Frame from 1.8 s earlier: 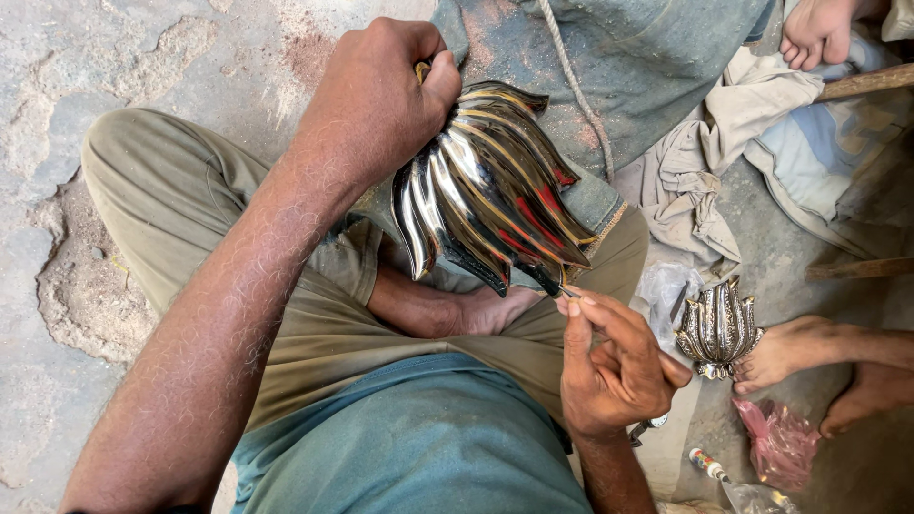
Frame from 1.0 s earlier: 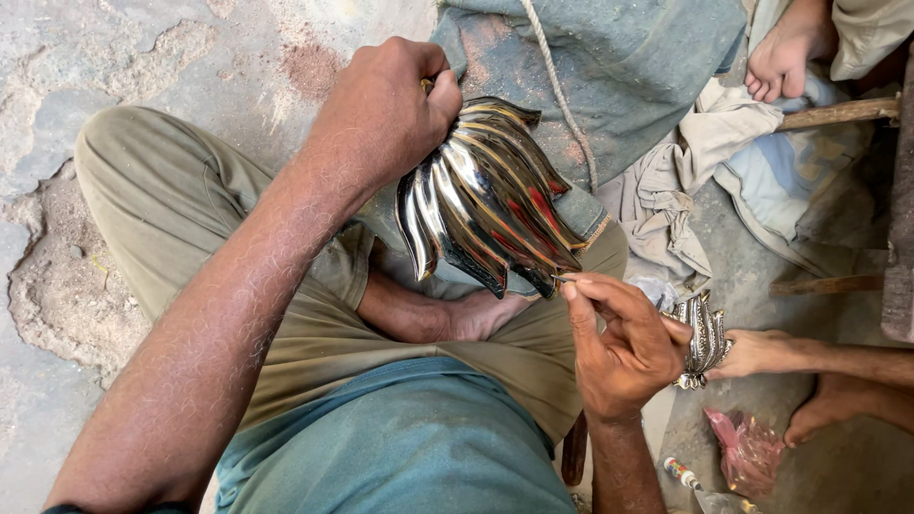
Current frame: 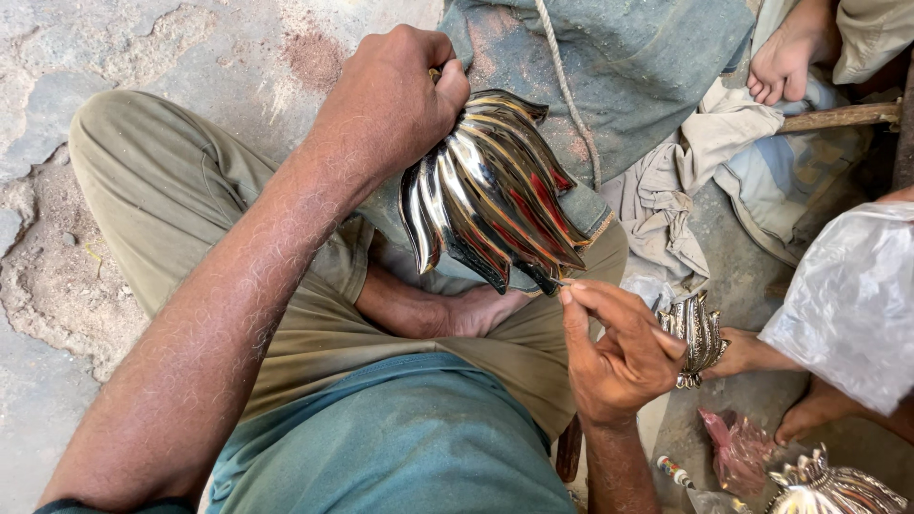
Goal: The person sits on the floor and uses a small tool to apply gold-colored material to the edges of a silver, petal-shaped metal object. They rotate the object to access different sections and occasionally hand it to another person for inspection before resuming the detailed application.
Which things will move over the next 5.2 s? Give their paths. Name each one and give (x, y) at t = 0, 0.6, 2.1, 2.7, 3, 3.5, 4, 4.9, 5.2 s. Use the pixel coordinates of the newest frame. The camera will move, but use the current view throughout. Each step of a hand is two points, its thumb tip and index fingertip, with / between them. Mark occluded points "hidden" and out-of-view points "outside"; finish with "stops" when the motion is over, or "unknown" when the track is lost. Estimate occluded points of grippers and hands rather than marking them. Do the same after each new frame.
large polished silver lotus-shaped metal piece: (487, 190) (490, 179) (389, 157) (410, 154) (411, 157) (410, 145) (458, 162) (472, 132) (475, 127)
left hand: (453, 69)/(451, 71) (467, 59)/(456, 61) (529, 270)/(534, 269) (534, 269)/(543, 263) (535, 276)/(540, 268) (546, 229)/(558, 250) (414, 190)/(431, 168) (427, 174)/(447, 156) (427, 166)/(448, 152)
right hand: (565, 295)/(581, 285) (556, 301)/(572, 295) (563, 297)/(568, 290) (554, 292)/(558, 286) (553, 291)/(557, 286) (560, 287)/(572, 275) outside outside outside

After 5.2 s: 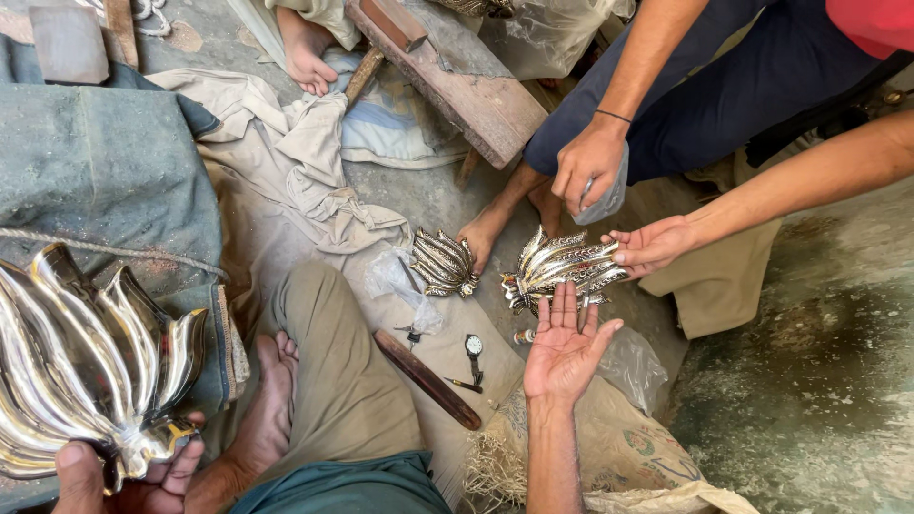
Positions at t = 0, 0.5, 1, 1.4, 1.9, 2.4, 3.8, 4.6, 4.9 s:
large polished silver lotus-shaped metal piece: (90, 361) (85, 357) (86, 357) (89, 354) (88, 364) (80, 365) (137, 401) (163, 416) (168, 414)
small thin pointed tool: hidden hidden hidden hidden hidden hidden (288, 302) (167, 257) (165, 255)
left hand: (64, 441)/(112, 389) (68, 432)/(112, 389) (63, 433)/(111, 387) (70, 431)/(117, 392) (76, 445)/(116, 398) (66, 445)/(103, 405) (147, 473)/(186, 461) (158, 487)/(196, 464) (155, 486)/(189, 462)
right hand: (621, 327)/(593, 299) (616, 328)/(591, 305) (636, 337)/(579, 302) (641, 341)/(568, 301) (596, 308)/(531, 263) (487, 317)/(457, 284) (299, 313)/(286, 295) (156, 267)/(153, 247) (153, 262)/(151, 247)

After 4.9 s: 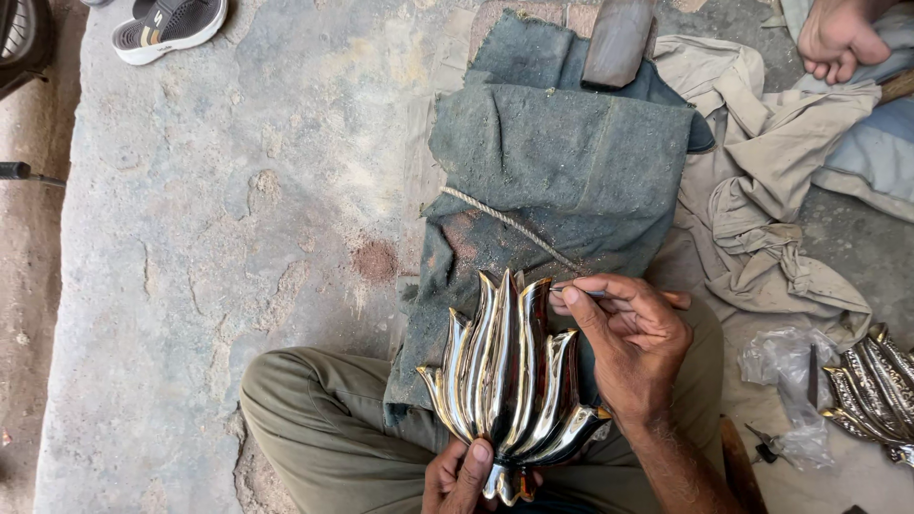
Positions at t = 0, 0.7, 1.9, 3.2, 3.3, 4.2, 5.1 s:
large polished silver lotus-shaped metal piece: (507, 380) (503, 381) (501, 384) (503, 379) (497, 384) (490, 411) (471, 395)
small thin pointed tool: (588, 293) (584, 297) (578, 307) (572, 326) (583, 325) (563, 378) outside
left hand: (481, 439)/(501, 424) (476, 441)/(501, 429) (474, 442)/(491, 421) (477, 440)/(497, 427) (476, 442)/(502, 427) (490, 311)/(477, 310) (463, 287)/(439, 317)
right hand: (576, 294)/(581, 279) (573, 299)/(574, 286) (573, 309)/(573, 293) (564, 326)/(569, 316) (594, 327)/(599, 319) (543, 382)/(556, 358) outside

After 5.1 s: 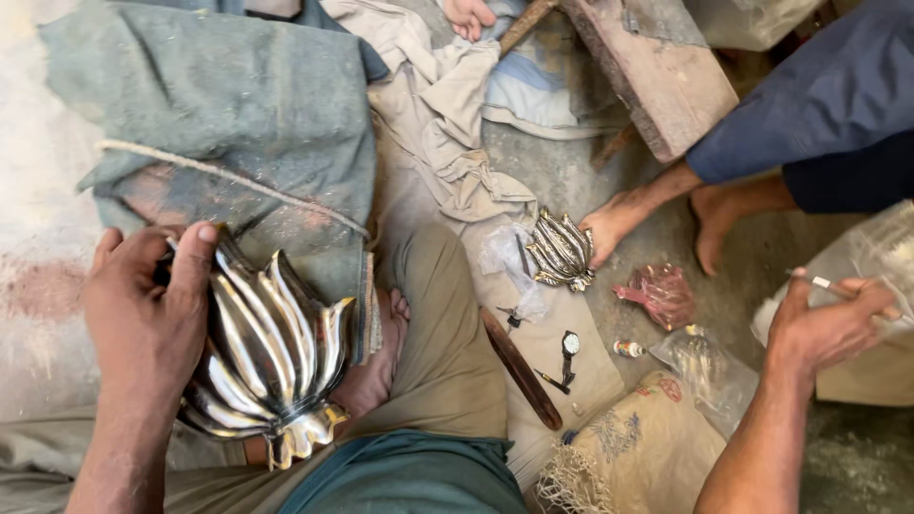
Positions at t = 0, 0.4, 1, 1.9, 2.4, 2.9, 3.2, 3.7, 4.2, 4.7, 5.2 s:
large polished silver lotus-shaped metal piece: (264, 343) (257, 335) (245, 354) (254, 343) (260, 348) (292, 335) (288, 334) (272, 337) stops
small thin pointed tool: (825, 284) (605, 284) (611, 285) (552, 252) (593, 191) (397, 255) (331, 247) (325, 243) (301, 250) (301, 250) (317, 257)
small engraved lotus-shaped metal piece: (560, 250) (560, 250) (577, 246) (507, 225) (498, 219) stops
left hand: (209, 221)/(189, 272) (195, 219)/(184, 253) (185, 219)/(186, 248) (206, 219)/(197, 234) (212, 228)/(213, 243) (224, 220)/(225, 233) (221, 217)/(221, 233) (208, 221)/(215, 231) stops
right hand: (812, 277)/(878, 292) (599, 271)/(593, 270) (601, 276)/(618, 274) (542, 249)/(548, 244) (583, 199)/(599, 177) (408, 262)/(410, 249) (315, 260)/(318, 227) (313, 255)/(313, 229) (285, 261)/(277, 239) (286, 258)/(278, 241) (304, 267)/(294, 246)

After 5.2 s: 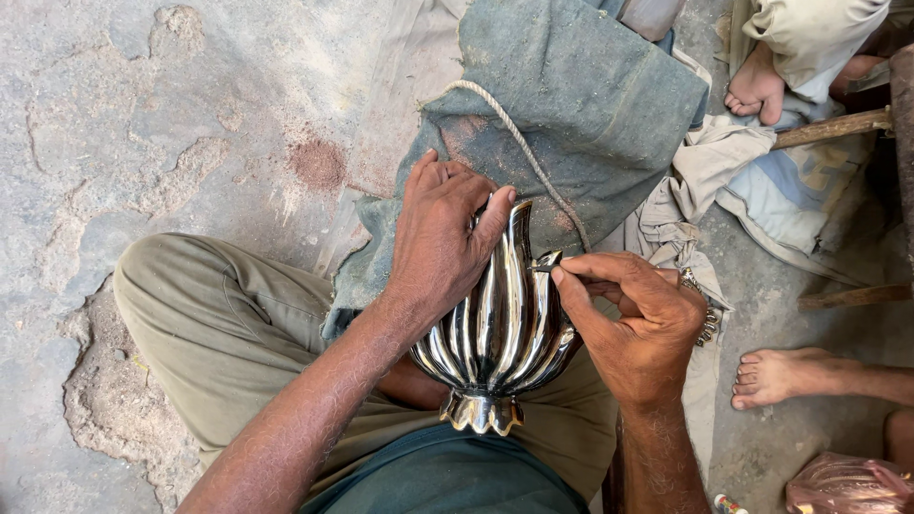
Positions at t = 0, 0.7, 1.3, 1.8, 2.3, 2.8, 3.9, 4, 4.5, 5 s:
small thin pointed tool: (583, 274) (572, 291) (569, 310) (566, 329) (569, 331) (567, 328) (553, 342) (551, 344) (545, 357) (540, 369)
left hand: (512, 194)/(499, 202) (512, 191)/(498, 201) (511, 191)/(497, 199) (511, 193)/(498, 201) (507, 185)/(492, 198) (505, 187)/(494, 195) (502, 182)/(487, 199) (502, 184)/(487, 198) (500, 182)/(484, 196) (499, 176)/(488, 188)
right hand: (562, 275)/(572, 255) (564, 296)/(577, 283) (565, 312)/(579, 303) (559, 332)/(575, 325) (563, 338)/(581, 325) (565, 334)/(582, 321) (560, 349)/(577, 338) (557, 351)/(576, 343) (549, 363)/(568, 363) (542, 376)/(557, 377)

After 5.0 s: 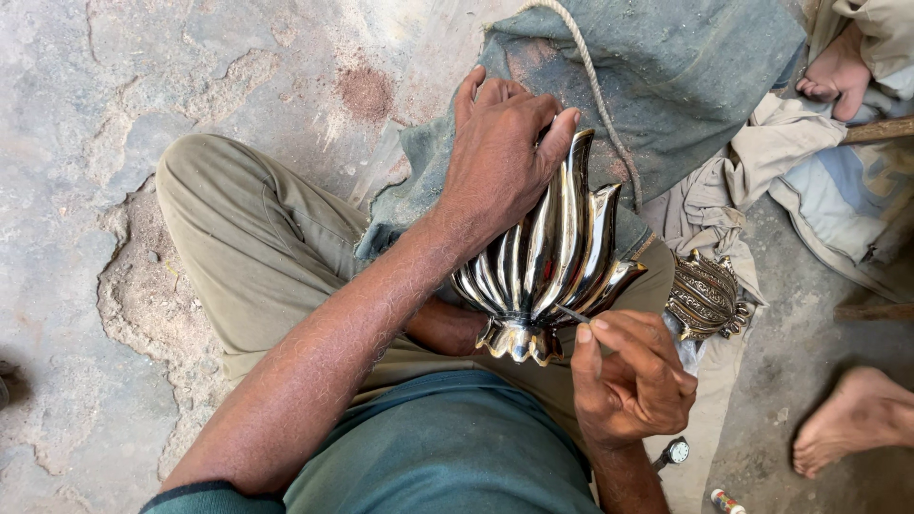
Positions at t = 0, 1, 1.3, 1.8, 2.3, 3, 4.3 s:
small thin pointed tool: (583, 318) (651, 183) (616, 168) (603, 164) (602, 177) (617, 204) (608, 195)
left hand: (576, 118)/(557, 133) (582, 130)/(560, 152) (578, 123)/(559, 149) (577, 127)/(556, 153) (578, 124)/(555, 150) (582, 129)/(558, 152) (583, 149)/(557, 149)
right hand: (583, 326)/(601, 326) (630, 191)/(652, 162) (604, 172)/(617, 152) (591, 165)/(597, 148) (594, 177)/(594, 162) (605, 206)/(614, 188) (594, 196)/(600, 181)

